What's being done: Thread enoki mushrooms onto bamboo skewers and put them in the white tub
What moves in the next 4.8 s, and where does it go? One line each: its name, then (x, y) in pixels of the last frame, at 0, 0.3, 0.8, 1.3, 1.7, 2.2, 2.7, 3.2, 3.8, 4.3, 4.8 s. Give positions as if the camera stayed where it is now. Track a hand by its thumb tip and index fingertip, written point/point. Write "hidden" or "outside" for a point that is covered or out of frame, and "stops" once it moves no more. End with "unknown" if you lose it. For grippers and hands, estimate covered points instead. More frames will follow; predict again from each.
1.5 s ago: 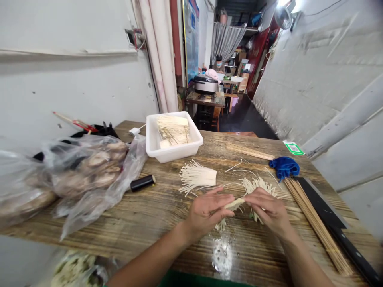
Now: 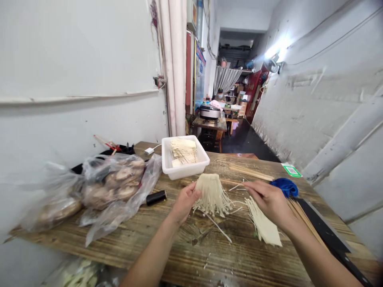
enoki mushroom cluster: (211, 194) (197, 153) (177, 126) (183, 146) stops
bamboo skewer: (232, 183) (216, 145) (193, 127) (191, 150) hidden hidden hidden hidden hidden hidden hidden
enoki mushroom cluster: (261, 221) (261, 221) (261, 221) (261, 221) (261, 221) (261, 221) (261, 221) (263, 212) (253, 198) (217, 194) (220, 198)
bamboo skewer: hidden hidden hidden hidden hidden hidden (293, 189) (261, 224) (253, 189) (241, 192) (240, 195)
left hand: (202, 190)/(207, 184) (191, 183)/(200, 184) (206, 190)/(207, 190) (208, 199)/(211, 195) (201, 198)/(201, 191) (251, 229)/(257, 226) (257, 247)/(278, 244) (265, 245)/(274, 238) (263, 200)/(262, 198) (221, 183)/(221, 179) (225, 188)/(226, 185)
right hand: (248, 188)/(241, 186) (229, 150)/(225, 150) (197, 131)/(196, 134) (190, 144)/(192, 144) (270, 188)/(269, 188) (313, 232)/(307, 236) (304, 206)/(297, 205) (276, 245)/(273, 239) (264, 198)/(259, 195) (251, 199)/(244, 191) (257, 206)/(246, 196)

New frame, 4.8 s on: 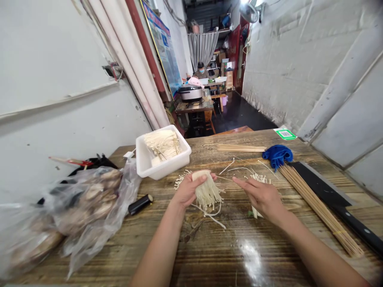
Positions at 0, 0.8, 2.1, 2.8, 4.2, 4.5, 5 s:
enoki mushroom cluster: (205, 189) (206, 192) (206, 191) (211, 196) (220, 200) (221, 198) (222, 194)
bamboo skewer: (228, 179) (227, 184) (227, 183) (230, 186) (236, 187) (236, 185) (237, 181)
left hand: (208, 177)/(211, 173) (207, 180)/(209, 177) (212, 182)/(214, 178) (219, 187)/(220, 183) (225, 193)/(228, 192) (226, 190)/(229, 186) (220, 184)/(224, 179)
right hand: (247, 187)/(234, 179) (251, 193)/(234, 184) (253, 192)/(234, 183) (252, 190)/(234, 184) (255, 189)/(239, 187) (254, 189)/(238, 185) (255, 187)/(239, 182)

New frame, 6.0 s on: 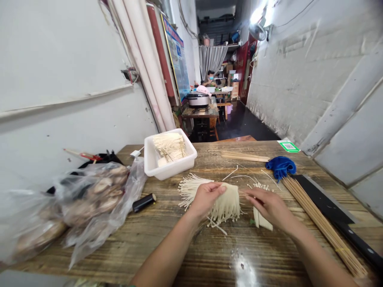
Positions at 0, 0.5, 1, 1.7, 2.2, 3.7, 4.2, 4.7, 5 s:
enoki mushroom cluster: (226, 201) (219, 200) (219, 201) (184, 135) (161, 136) (168, 142) stops
bamboo skewer: (241, 190) (238, 189) (239, 190) (204, 131) (174, 136) hidden hidden hidden hidden
enoki mushroom cluster: (264, 212) (264, 212) (264, 212) (264, 212) (264, 212) (264, 212) (270, 207) (269, 201) (284, 190)
bamboo skewer: hidden hidden hidden hidden hidden (301, 188) (247, 208) (242, 220) (269, 193)
left hand: (227, 187)/(228, 186) (222, 185)/(225, 189) (223, 186)/(224, 189) (195, 181)/(193, 173) (197, 192)/(203, 184) (241, 208)/(246, 205) (249, 223)/(255, 223) (256, 224)/(255, 221) (256, 208)/(261, 202)
right hand: (250, 196)/(242, 193) (250, 193)/(245, 192) (250, 193)/(245, 194) (211, 140)/(212, 141) (174, 131)/(175, 134) (313, 203)/(307, 205) (264, 226)/(264, 220) (265, 221)/(263, 220) (282, 194)/(279, 195)

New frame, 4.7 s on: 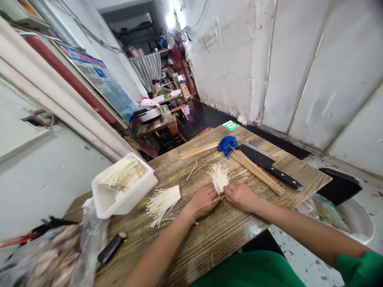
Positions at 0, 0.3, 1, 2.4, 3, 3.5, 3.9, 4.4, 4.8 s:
enoki mushroom cluster: (220, 178) (220, 165) (177, 205) (166, 209) (166, 209) (166, 211) (167, 211) (169, 211) (171, 208)
bamboo skewer: (211, 203) (218, 171) (181, 176) (190, 185) (191, 188) stops
left hand: (220, 199)/(221, 198) (213, 189)/(215, 181) (180, 191)/(182, 187) (167, 192)/(172, 189) (168, 193)/(174, 191) (169, 195)/(176, 192) (171, 196)/(178, 195) (174, 197)/(181, 197) (175, 195)/(180, 192)
right hand: (226, 193)/(227, 193) (225, 167)/(226, 169) (197, 181)/(189, 178) (207, 185)/(197, 184) (206, 185)/(197, 185) (207, 184)/(197, 186) (206, 184)/(198, 186) stops

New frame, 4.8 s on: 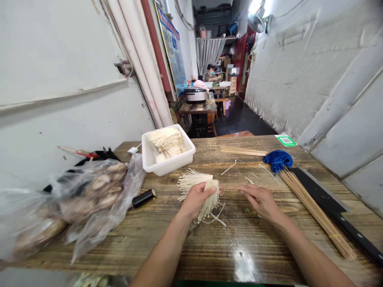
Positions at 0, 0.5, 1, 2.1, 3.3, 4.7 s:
enoki mushroom cluster: (210, 199) (212, 196) (219, 195) (242, 166) (224, 192) (239, 166)
bamboo skewer: (230, 189) (232, 190) (235, 187) (254, 169) (238, 186) (253, 169)
thin enoki mushroom sprig: (259, 214) (259, 214) hidden (214, 188) (212, 188) hidden
left hand: (216, 188)/(218, 185) (214, 185)/(214, 182) (218, 187)/(217, 180) (215, 174)/(214, 171) (215, 175)/(215, 172) (208, 189)/(212, 171)
right hand: (244, 192)/(235, 190) (248, 193)/(237, 190) (244, 191)/(235, 187) (265, 177)/(258, 173) (248, 191)/(239, 187) (262, 178)/(257, 174)

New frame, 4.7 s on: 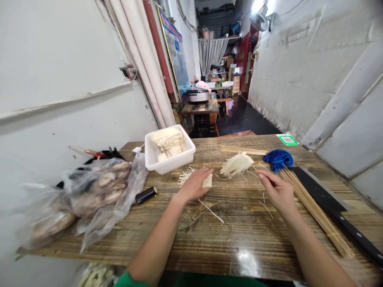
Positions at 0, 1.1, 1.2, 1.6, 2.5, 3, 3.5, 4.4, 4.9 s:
enoki mushroom cluster: (238, 165) (231, 169) (231, 169) (234, 168) (224, 189) (224, 191) (224, 192) (225, 196) (224, 197)
bamboo skewer: (251, 167) (245, 170) (245, 170) (247, 169) (239, 182) (238, 183) (238, 185) stops
enoki mushroom cluster: (197, 179) (198, 175) (201, 178) (205, 182) (204, 188) (204, 189) (206, 190) (207, 194) (207, 196)
left hand: (207, 187)/(212, 170) (196, 159)/(201, 157) (198, 161)/(204, 161) (201, 166)/(206, 166) (210, 176)/(215, 174) (210, 177)/(215, 175) (212, 179)/(216, 177) (217, 186)/(220, 183) (218, 187)/(220, 186)
right hand: (260, 176)/(255, 172) (255, 178)/(249, 174) (254, 178)/(249, 174) (256, 178)/(251, 174) (249, 188)/(241, 185) (250, 188)/(241, 185) (249, 189)/(240, 186) (251, 190)/(240, 188) (249, 191)/(237, 188)

